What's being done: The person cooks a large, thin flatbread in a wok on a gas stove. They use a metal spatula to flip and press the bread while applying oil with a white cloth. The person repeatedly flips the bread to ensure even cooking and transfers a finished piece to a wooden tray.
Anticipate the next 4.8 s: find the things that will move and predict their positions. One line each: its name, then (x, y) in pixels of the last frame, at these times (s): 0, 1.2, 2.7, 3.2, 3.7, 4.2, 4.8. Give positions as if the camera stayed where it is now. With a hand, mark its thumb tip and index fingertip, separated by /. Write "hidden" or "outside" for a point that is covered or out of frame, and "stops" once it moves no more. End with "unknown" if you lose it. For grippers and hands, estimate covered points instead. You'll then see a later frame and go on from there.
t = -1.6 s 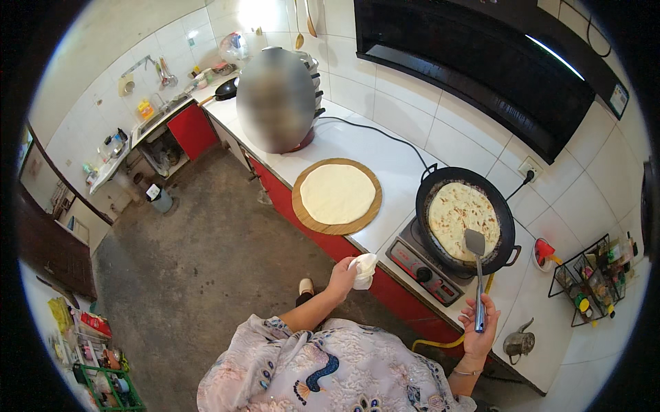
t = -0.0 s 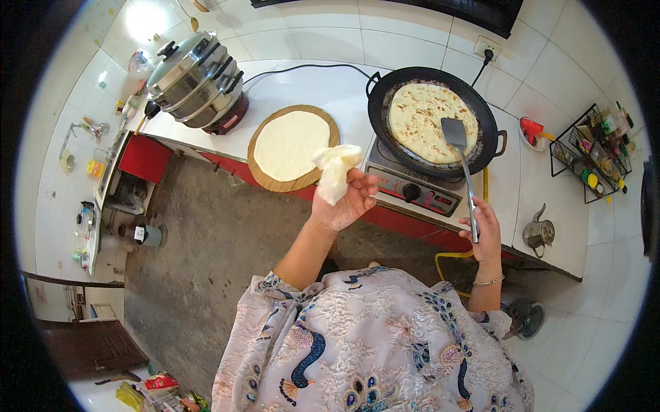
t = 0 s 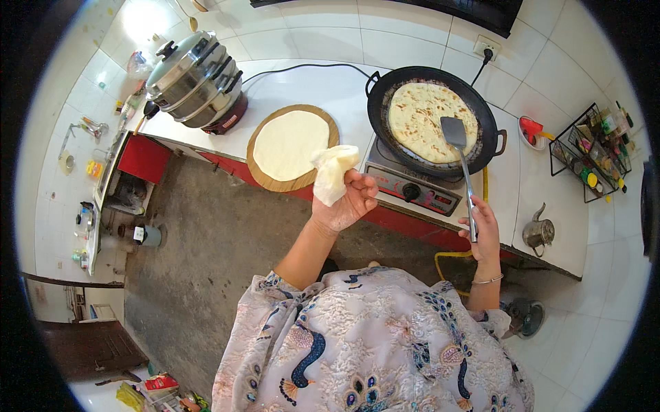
crumpled white cloth: (333, 170) (355, 184) (346, 201) (327, 195) (331, 191) (323, 199) (337, 192)
left hand: (333, 165)/(359, 172) (344, 190)/(342, 169) (340, 208)/(343, 198) (321, 193)/(322, 185) (336, 194)/(332, 183) (323, 196)/(324, 189) (325, 183)/(334, 179)
right hand: (476, 208)/(472, 199) (470, 209)/(466, 201) (461, 211)/(467, 191) (461, 208)/(467, 191) (464, 209)/(468, 193) (461, 207)/(467, 190) (467, 210)/(471, 194)

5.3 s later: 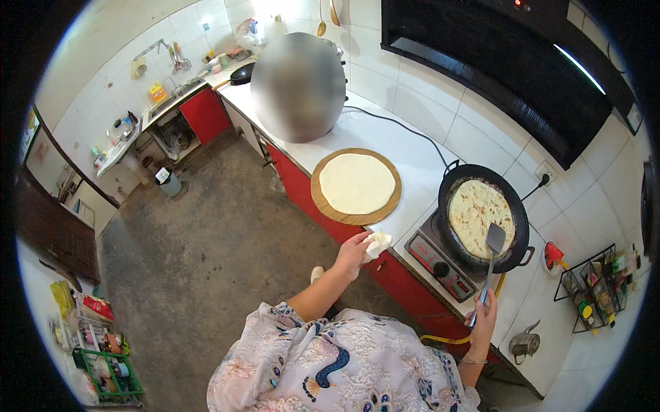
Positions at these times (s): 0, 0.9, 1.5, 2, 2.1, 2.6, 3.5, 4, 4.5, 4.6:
metal spatula with blue handle: (490, 270) (490, 270) (489, 271) (489, 265) (489, 264) (495, 261) (520, 267) (522, 271) (479, 264) (484, 255)
crumpled white cloth: (376, 244) (373, 245) (371, 222) (438, 164) (445, 166) (449, 170) (442, 168) (448, 172) stops
left hand: (371, 238)/(375, 233) (369, 238)/(375, 238) (367, 215)/(372, 212) (434, 165)/(433, 160) (441, 167)/(441, 162) (449, 164)/(446, 165) (443, 164)/(440, 163) (450, 169)/(446, 169) stops
right hand: (481, 300)/(490, 289) (482, 302)/(490, 292) (477, 302)/(485, 294) (480, 297)/(490, 293) (480, 295)/(490, 291) (480, 303)/(495, 290) (530, 311)/(534, 295) (545, 302)/(541, 294) (474, 299)/(466, 299) (478, 281)/(471, 281)

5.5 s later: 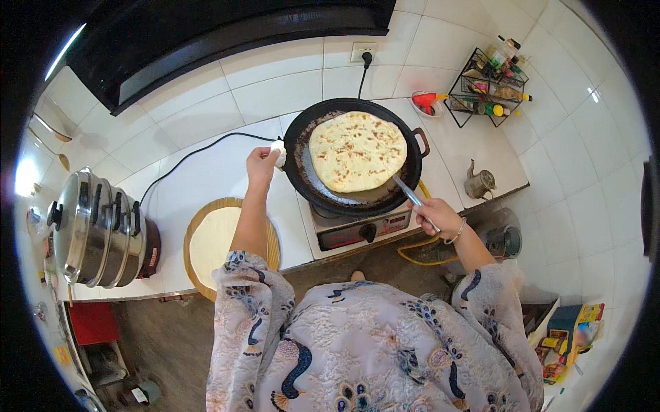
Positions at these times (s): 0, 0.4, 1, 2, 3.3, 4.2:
metal spatula with blue handle: (398, 181) (386, 186) (422, 166) (378, 190) (402, 186) (430, 153)
large browned flatbread: (357, 151) (348, 150) (390, 103) (350, 161) (350, 161) (357, 156)
left hand: (277, 149)/(273, 152) (276, 151)/(272, 152) (272, 150)/(269, 152) (273, 152)/(270, 153) (275, 153)/(272, 154) (319, 157)/(316, 156)
right hand: (415, 207)/(409, 208) (405, 214)/(396, 213) (437, 200)/(442, 179) (415, 226)/(406, 203) (456, 213)/(443, 195) (446, 158)/(444, 156)

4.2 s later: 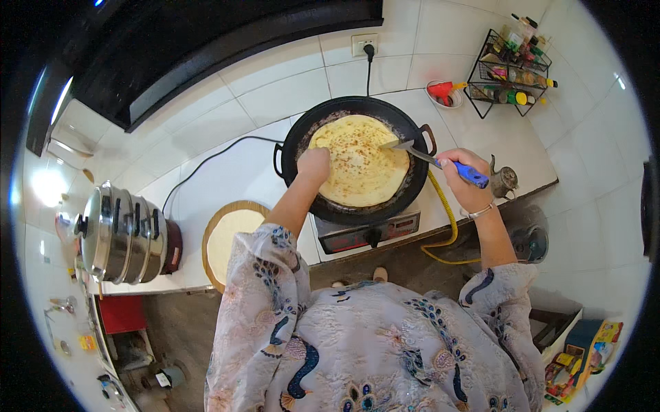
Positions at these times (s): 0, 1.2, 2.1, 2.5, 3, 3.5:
metal spatula with blue handle: (427, 158) (428, 189) (429, 182) (419, 153) (423, 164) (416, 176)
left hand: (323, 160)/(321, 159) (319, 135)/(318, 134) (319, 132)/(319, 131) (319, 170)/(316, 170) (323, 155)/(324, 156) (334, 145)/(333, 147)
right hand: (445, 163)/(444, 160) (463, 188)/(456, 188) (463, 186)/(457, 187) (439, 163)/(438, 160) (451, 182)/(449, 180) (438, 197)/(440, 195)

